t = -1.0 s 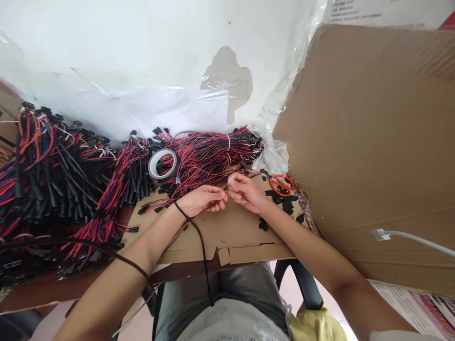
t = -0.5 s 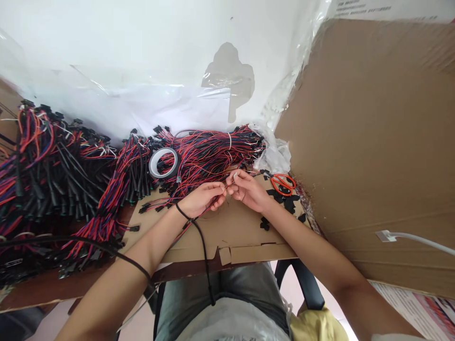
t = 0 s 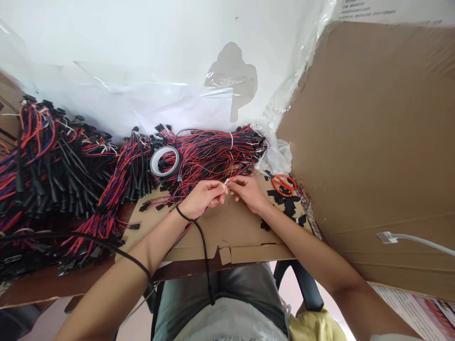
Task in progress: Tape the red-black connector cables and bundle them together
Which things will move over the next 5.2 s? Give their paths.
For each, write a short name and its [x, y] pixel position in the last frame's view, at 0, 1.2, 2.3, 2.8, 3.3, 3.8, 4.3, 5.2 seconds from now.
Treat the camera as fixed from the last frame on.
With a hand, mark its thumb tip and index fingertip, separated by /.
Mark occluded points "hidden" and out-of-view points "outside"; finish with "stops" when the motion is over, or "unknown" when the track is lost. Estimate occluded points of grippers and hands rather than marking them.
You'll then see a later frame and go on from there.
small piece of tape, black with white underside: [227, 182] [225, 184] [228, 190] [230, 192] [228, 192] [228, 192] [232, 191] [228, 193]
left hand: [231, 188]/[226, 195] [224, 185]/[225, 193] [224, 191]/[231, 188] [225, 192]/[232, 187] [224, 190]/[231, 185] [226, 191]/[230, 188] [227, 194]/[234, 195] [228, 194]/[233, 192]
right hand: [225, 183]/[227, 187] [226, 185]/[225, 188] [237, 187]/[230, 190] [237, 189]/[236, 197] [235, 190]/[234, 198] stops

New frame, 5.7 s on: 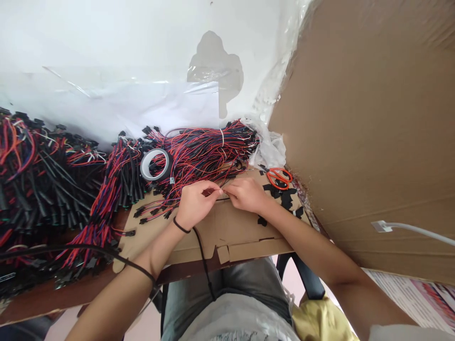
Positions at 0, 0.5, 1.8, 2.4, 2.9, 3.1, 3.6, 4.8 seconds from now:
red-black connector cable: [221, 189] [219, 190] [219, 185] [221, 189] [222, 188] [220, 188] [220, 188] [217, 170]
left hand: [220, 189]/[220, 192] [220, 192]/[218, 192] [214, 183]/[215, 185] [219, 188]/[221, 198] [222, 192]/[220, 194] [220, 188]/[219, 196] [219, 190]/[218, 195] [201, 173]/[202, 176]
right hand: [229, 191]/[226, 195] [229, 190]/[223, 192] [230, 186]/[225, 188] [228, 188]/[224, 190] [228, 188]/[225, 191] [229, 188]/[224, 190] [228, 189]/[225, 191] [237, 159]/[239, 154]

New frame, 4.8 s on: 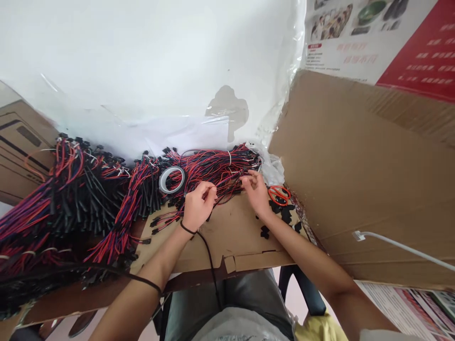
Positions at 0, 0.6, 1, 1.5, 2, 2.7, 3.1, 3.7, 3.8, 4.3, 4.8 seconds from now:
red-black connector cable: [227, 186] [184, 170] [125, 195] hidden hidden hidden hidden hidden hidden hidden hidden
left hand: [215, 188]/[215, 191] [164, 201]/[173, 201] [104, 228]/[114, 228] [110, 227]/[114, 225] [203, 204]/[206, 206] [207, 207]/[207, 204] [202, 202]/[203, 205] stops
right hand: [245, 177]/[246, 173] [206, 133]/[203, 136] [142, 156]/[140, 159] [177, 159]/[177, 165] [245, 191]/[242, 187] [251, 186]/[247, 188] [249, 188]/[247, 189] [247, 179]/[249, 176] [246, 180]/[247, 175] [243, 174]/[247, 173] [246, 177]/[247, 180]

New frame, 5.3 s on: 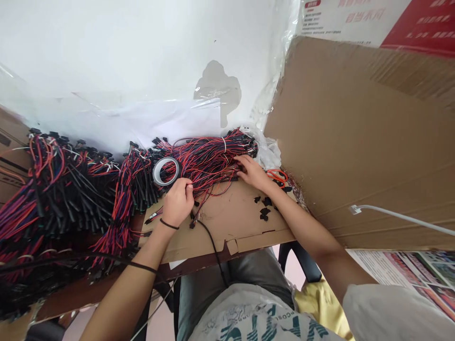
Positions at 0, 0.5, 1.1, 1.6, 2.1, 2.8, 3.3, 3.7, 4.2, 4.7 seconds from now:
red-black connector cable: [209, 177] [206, 175] [217, 182] [214, 183] [222, 187] [216, 200] [214, 201] [212, 205] [206, 206] [207, 206]
left hand: [190, 185]/[193, 185] [182, 182]/[185, 181] [202, 192]/[204, 189] [200, 190]/[194, 196] [203, 198]/[205, 202] [211, 206]/[209, 211] [208, 203]/[207, 211] [207, 210]/[205, 215] [191, 207]/[193, 208] [172, 184]/[171, 180]
right hand: [240, 171]/[231, 161] [242, 162]/[236, 161] [248, 169]/[242, 170] [242, 173]/[243, 169] [258, 171]/[258, 160] [227, 196]/[227, 201] [221, 202]/[223, 200] [217, 205]/[221, 206] [216, 205]/[221, 207] [213, 206]/[220, 209]

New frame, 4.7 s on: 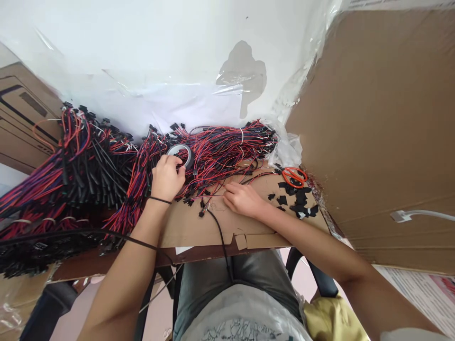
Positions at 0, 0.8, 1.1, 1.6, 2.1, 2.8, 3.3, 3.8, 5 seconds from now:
black tape roll with white core: [180, 157] [221, 168] [222, 170] [220, 173] [209, 172] [215, 172] [214, 169] [187, 155] [186, 154]
red-black connector cable: [217, 195] hidden hidden hidden [228, 185] stops
small piece of tape, black with white underside: hidden hidden hidden hidden hidden hidden [233, 181] [241, 163] [247, 162]
left hand: [184, 169]/[184, 165] [227, 188]/[227, 183] [226, 188]/[228, 185] [224, 187]/[226, 184] [219, 181]/[220, 179] [225, 187]/[227, 183] [222, 189]/[228, 183] [206, 163]/[202, 155] [247, 205]/[246, 201]
right hand: [223, 196]/[230, 201] [234, 175]/[231, 161] [237, 174]/[233, 171] [240, 171]/[240, 178] [244, 165]/[245, 149] [233, 178]/[231, 183] [234, 175]/[237, 179] [244, 163]/[242, 163] [249, 162]/[248, 161]

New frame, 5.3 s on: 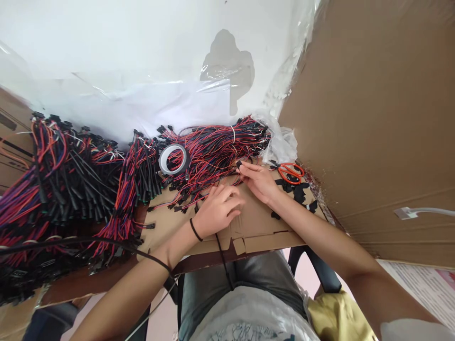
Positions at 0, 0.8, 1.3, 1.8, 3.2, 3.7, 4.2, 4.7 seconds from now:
small piece of tape, black with white underside: [238, 165] [230, 195] [220, 190] [228, 183] [237, 171] [223, 184] stops
left hand: [242, 210]/[240, 207] [224, 192]/[226, 194] [220, 188]/[214, 174] [210, 190]/[208, 189] [224, 191]/[219, 198] [220, 181]/[219, 190] [224, 186]/[223, 192] [218, 184]/[220, 190]
right hand: [238, 167]/[238, 164] [229, 194]/[219, 175] [221, 191]/[218, 180] [226, 183]/[228, 186] [234, 172]/[234, 179] [221, 184]/[221, 187] stops

